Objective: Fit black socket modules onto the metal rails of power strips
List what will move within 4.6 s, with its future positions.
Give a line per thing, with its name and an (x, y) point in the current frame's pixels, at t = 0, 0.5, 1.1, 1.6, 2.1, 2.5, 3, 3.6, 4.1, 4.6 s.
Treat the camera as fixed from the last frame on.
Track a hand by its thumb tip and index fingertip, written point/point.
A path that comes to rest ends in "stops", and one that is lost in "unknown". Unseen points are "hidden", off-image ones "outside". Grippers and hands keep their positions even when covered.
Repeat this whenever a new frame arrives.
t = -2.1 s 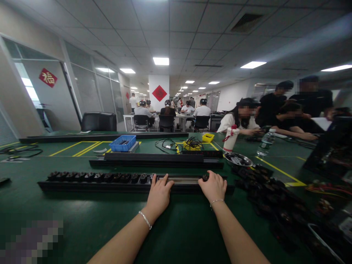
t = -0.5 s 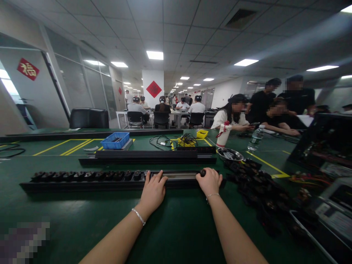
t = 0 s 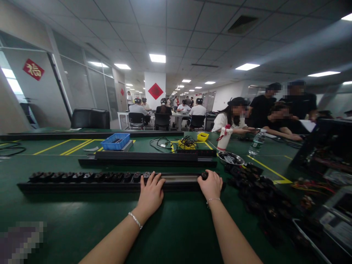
black socket module: (205, 175) (205, 176) (206, 176) (210, 175) (212, 175) (215, 175) (217, 175) (219, 175) (220, 175) (225, 176)
right hand: (202, 177)/(206, 172) (203, 178)/(207, 173) (204, 177)/(207, 172) (207, 177)/(212, 171) (209, 177)/(215, 171) (211, 177)/(217, 171) (214, 176)/(218, 170) (215, 176)/(221, 171) (216, 177)/(223, 171) (221, 177)/(224, 174)

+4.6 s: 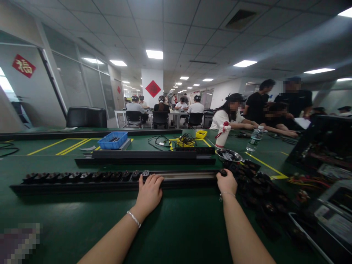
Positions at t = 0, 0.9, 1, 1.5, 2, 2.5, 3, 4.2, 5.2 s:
black socket module: (223, 172) (231, 172) (234, 172) (246, 173) hidden hidden hidden hidden hidden
black socket module: (146, 174) (146, 174) (146, 174) (146, 174) (146, 174) (146, 174) (149, 174) (154, 175) (156, 175)
left hand: (159, 188)/(165, 180) (160, 188)/(165, 180) (160, 188)/(165, 180) (159, 188)/(165, 179) (160, 188)/(165, 179) (160, 188)/(165, 179) (162, 190)/(166, 177) (158, 184)/(154, 169) (158, 185)/(156, 170)
right hand: (220, 174)/(223, 171) (228, 173)/(233, 169) (230, 173)/(235, 168) (241, 175)/(257, 168) (186, 178)/(183, 172) stops

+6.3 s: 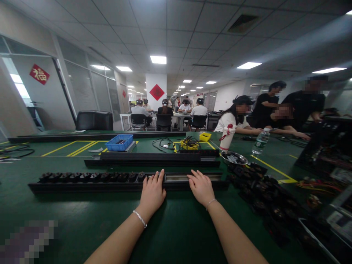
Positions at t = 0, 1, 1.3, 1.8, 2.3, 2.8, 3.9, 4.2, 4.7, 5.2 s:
black socket module: (163, 177) (166, 176) (166, 176) (168, 176) (170, 176) (171, 176) (174, 176) (175, 176) (179, 176) (181, 175)
left hand: (162, 188)/(164, 171) (163, 186)/(162, 175) (163, 186)/(163, 176) (164, 187)/(165, 176) (163, 188)/(166, 176) (164, 189)/(167, 176) (164, 191)/(169, 177) stops
right hand: (191, 180)/(187, 176) (191, 180)/(187, 178) (191, 180)/(187, 178) (191, 180)/(187, 178) (191, 180)/(187, 178) (191, 180)/(188, 178) (180, 188)/(175, 182) (181, 187)/(176, 181) (186, 184)/(181, 182) (179, 176)/(182, 172)

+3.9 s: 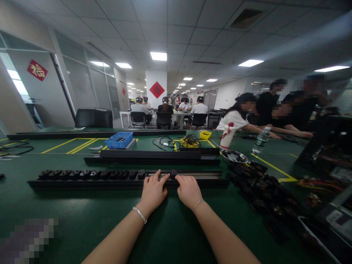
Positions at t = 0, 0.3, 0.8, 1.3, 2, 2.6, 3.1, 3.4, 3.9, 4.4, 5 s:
black socket module: (174, 174) (175, 174) (180, 174) (181, 173) (182, 174) (184, 173) (184, 173) (185, 174) (186, 173) stops
right hand: (180, 186)/(175, 180) (182, 185)/(176, 179) (186, 182)/(181, 180) (179, 174)/(183, 170) (180, 174)/(181, 172) (182, 174)/(183, 172) (182, 174)/(183, 172) (183, 175)/(183, 173) (185, 175)/(185, 175) (187, 175)/(188, 175) (185, 174)/(186, 170)

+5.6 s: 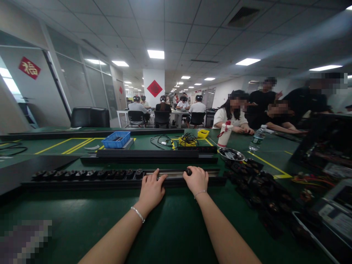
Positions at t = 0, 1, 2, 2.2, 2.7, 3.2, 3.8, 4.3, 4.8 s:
black socket module: (189, 172) (195, 171) (198, 171) (200, 171) (202, 171) (203, 170) (204, 171) (207, 171) (210, 171)
right hand: (186, 172)/(187, 170) (192, 173)/(195, 166) (196, 173)/(199, 167) (197, 173)/(200, 167) (200, 173)/(203, 167) (201, 172)/(203, 167) (203, 173)/(205, 168) (205, 173)/(207, 167) (206, 173)/(215, 168)

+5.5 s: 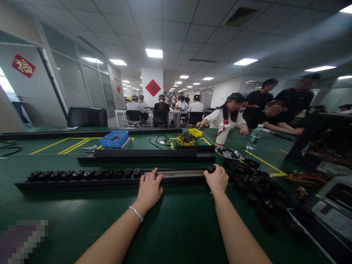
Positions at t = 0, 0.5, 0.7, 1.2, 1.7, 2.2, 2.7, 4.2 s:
black socket module: (211, 169) (213, 169) (214, 169) (216, 169) (219, 169) (221, 169) (222, 170) (241, 169)
right hand: (208, 171)/(215, 165) (210, 171)/(216, 165) (212, 171)/(217, 165) (214, 170)/(220, 164) (215, 170)/(221, 165) (217, 170)/(224, 166) (219, 170)/(222, 168) (237, 170)/(247, 165)

